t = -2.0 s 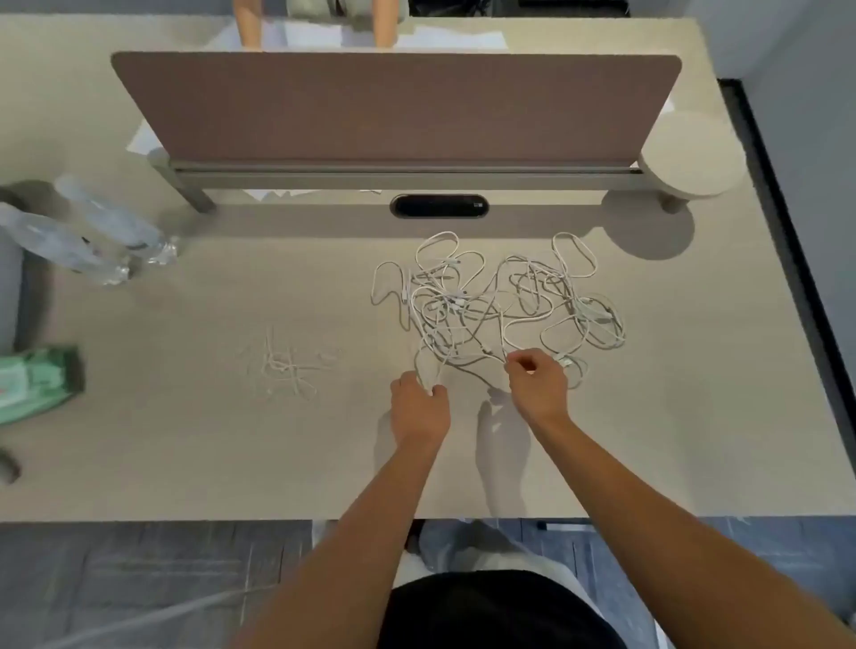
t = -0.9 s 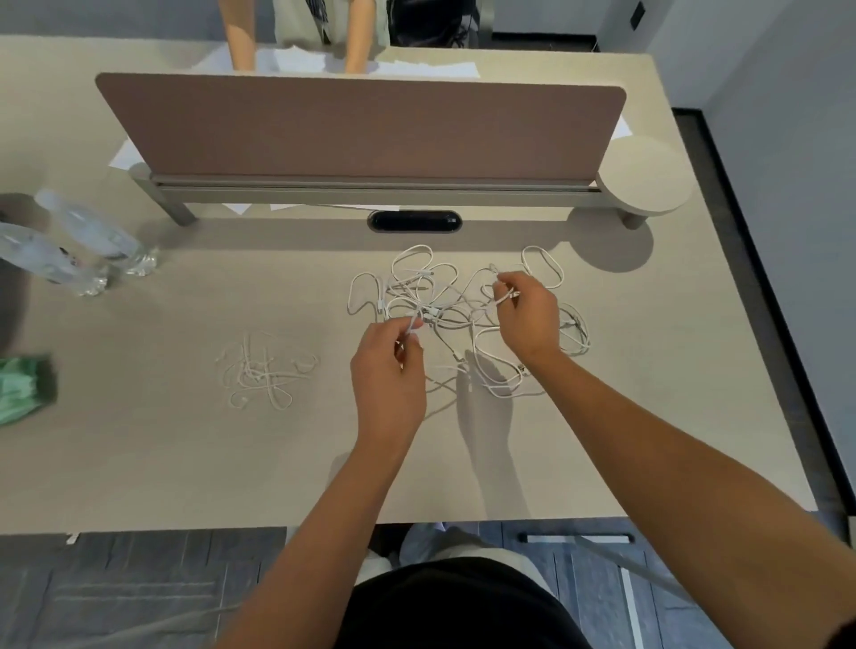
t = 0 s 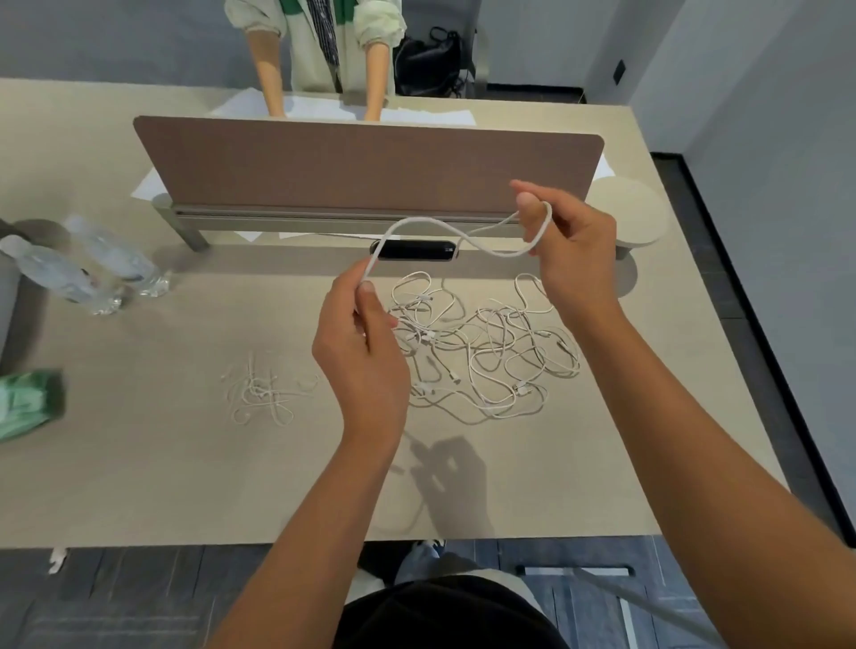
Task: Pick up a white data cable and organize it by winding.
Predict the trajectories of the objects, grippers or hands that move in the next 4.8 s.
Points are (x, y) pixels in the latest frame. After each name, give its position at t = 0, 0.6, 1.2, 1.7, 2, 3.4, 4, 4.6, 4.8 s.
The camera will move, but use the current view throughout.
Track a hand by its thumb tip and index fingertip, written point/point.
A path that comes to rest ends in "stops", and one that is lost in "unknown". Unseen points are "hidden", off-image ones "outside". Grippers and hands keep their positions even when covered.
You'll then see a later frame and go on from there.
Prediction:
white data cable: (461, 236) (448, 329) (425, 400) (399, 483) (414, 467) (383, 470) (381, 481) (378, 488) (380, 490)
left hand: (358, 288)/(368, 263) (361, 361)/(373, 340) (372, 404)/(388, 402) (386, 496)/(395, 511) (382, 493)/(385, 507) (348, 453)/(387, 453) (359, 455)/(370, 459) (363, 451)/(363, 460) (356, 447)/(359, 453)
right hand: (528, 198)/(518, 185) (510, 311)/(508, 311) (488, 400)/(478, 367) (410, 478)/(404, 479) (448, 451)/(442, 438) (399, 474)/(407, 487) (400, 493)/(401, 498) (383, 502)/(383, 497) (390, 507)/(396, 509)

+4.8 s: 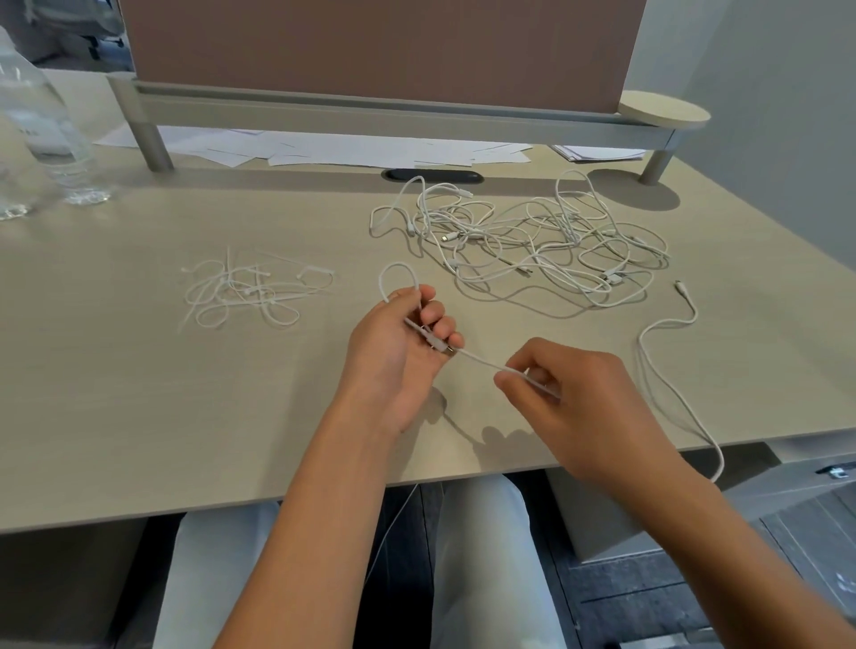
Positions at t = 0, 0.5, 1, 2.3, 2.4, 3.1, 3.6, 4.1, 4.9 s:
white data cable: (475, 359) (484, 325) (480, 361) (469, 367) (469, 367) (469, 362) (484, 359) (488, 335) (482, 329)
left hand: (424, 299)/(433, 298) (394, 281)/(443, 276) (478, 257)/(455, 280) (433, 254)/(483, 272) (426, 256)/(479, 274) (462, 329)/(484, 305) (462, 342)/(490, 328) (475, 356)/(503, 342) (462, 349)/(489, 353)
right hand: (503, 376)/(510, 385) (558, 328)/(540, 325) (559, 285)/(522, 303) (492, 391)/(499, 396) (492, 387)/(500, 392) (523, 343)/(535, 368) (504, 323)/(507, 345) (512, 307)/(531, 326) (539, 277)/(517, 299)

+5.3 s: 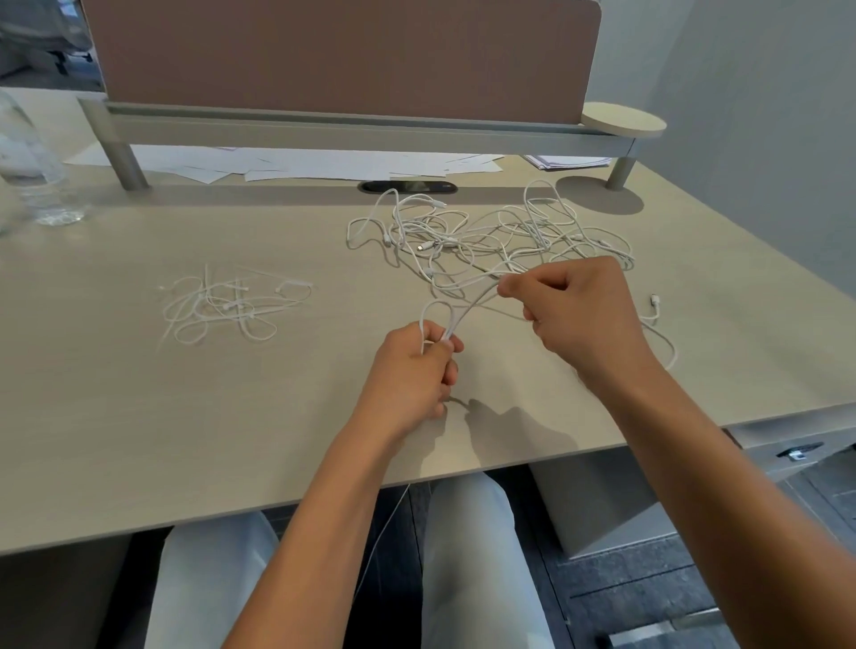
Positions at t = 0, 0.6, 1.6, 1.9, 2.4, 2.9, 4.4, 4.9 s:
white data cable: (449, 331) (454, 352) (432, 327) (426, 318) (433, 303) (436, 298) (415, 308) (423, 314)
left hand: (440, 346)/(457, 353) (414, 294)/(469, 358) (403, 294)/(451, 309) (394, 283)/(452, 285) (402, 252)/(464, 262) (401, 256)/(463, 259) (374, 244)/(438, 268) (392, 246)/(456, 281)
right hand: (508, 279)/(509, 302) (454, 312)/(438, 302) (473, 347)/(469, 361) (447, 357)/(460, 407) (460, 358)/(464, 406) (459, 357)/(471, 409) (461, 379)/(487, 413) (478, 366)/(510, 394)

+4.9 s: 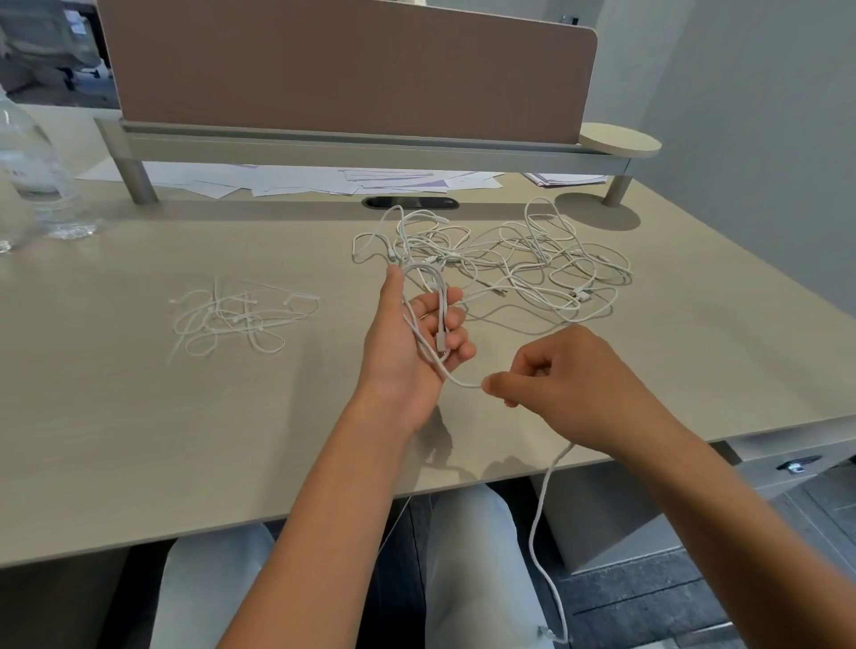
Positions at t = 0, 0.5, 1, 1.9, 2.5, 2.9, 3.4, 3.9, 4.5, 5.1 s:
white data cable: (431, 328) (463, 343) (466, 343) (460, 337) (459, 340) (458, 336) (464, 336) (454, 336) (446, 337) (453, 348)
left hand: (401, 263)/(462, 296) (455, 286)/(496, 333) (458, 288)/(498, 333) (442, 293)/(473, 349) (433, 297)/(473, 348) (422, 300)/(465, 351) (433, 305)/(468, 358) (422, 310)/(468, 355) (410, 310)/(461, 349) (419, 299)/(480, 341)
right hand: (484, 379)/(515, 406) (491, 325)/(509, 347) (481, 339)/(493, 362) (469, 325)/(522, 346) (496, 305)/(514, 324) (498, 294)/(492, 327) (485, 290)/(486, 319) (468, 306)/(459, 302) (462, 318)/(458, 322) (452, 326)/(464, 308)

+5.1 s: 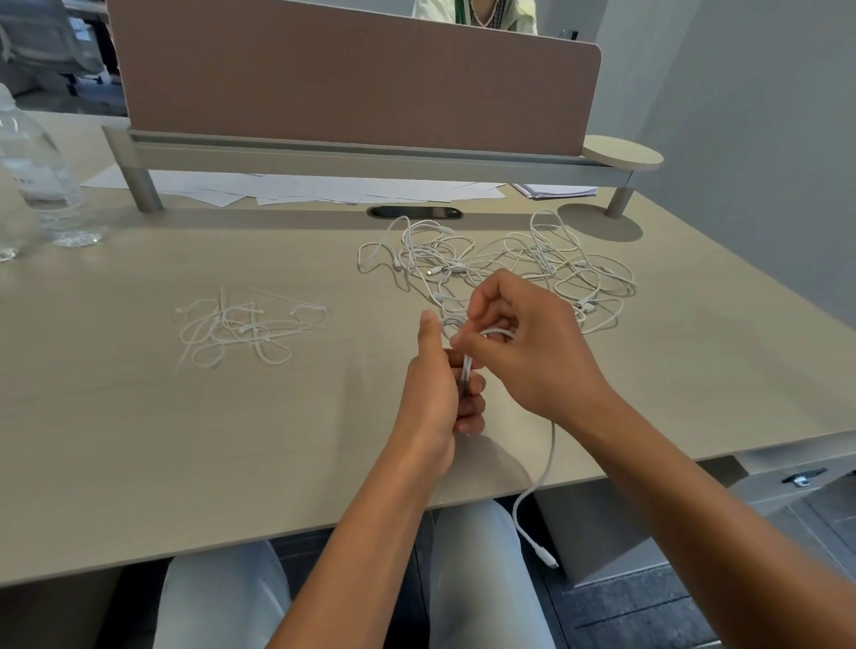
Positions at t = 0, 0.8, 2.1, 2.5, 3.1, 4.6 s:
white data cable: (464, 361) (439, 337) (436, 335) (433, 333) (439, 333) (455, 344)
left hand: (429, 312)/(490, 354) (406, 306)/(459, 334) (421, 300)/(458, 319) (408, 293)/(453, 310) (421, 302)/(459, 323) (445, 318)/(470, 352)
right hand: (463, 340)/(476, 323) (475, 378)/(476, 398) (483, 389)/(497, 429) (499, 384)/(517, 430) (480, 338)/(496, 359) (469, 325)/(475, 339)

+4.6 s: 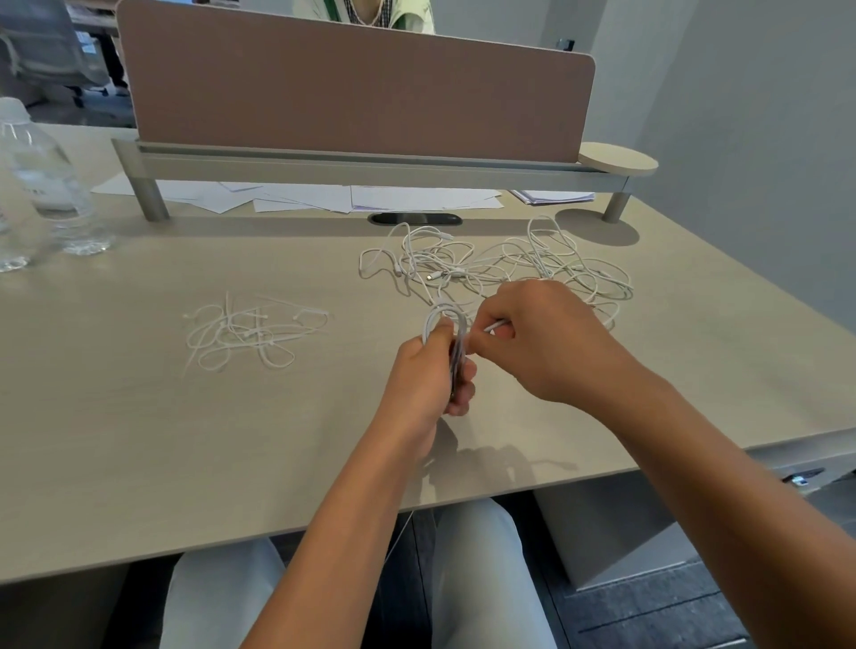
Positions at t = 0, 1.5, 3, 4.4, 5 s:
white data cable: (453, 345) (452, 362) (442, 361) (427, 350) (412, 348)
left hand: (444, 321)/(468, 353) (430, 318)/(469, 374) (409, 317)/(460, 374) (390, 308)/(447, 351) (366, 311)/(436, 333)
right hand: (467, 327)/(473, 341) (463, 327)/(458, 346) (454, 323)/(440, 337) (459, 374)/(450, 366) (444, 392)/(437, 382)

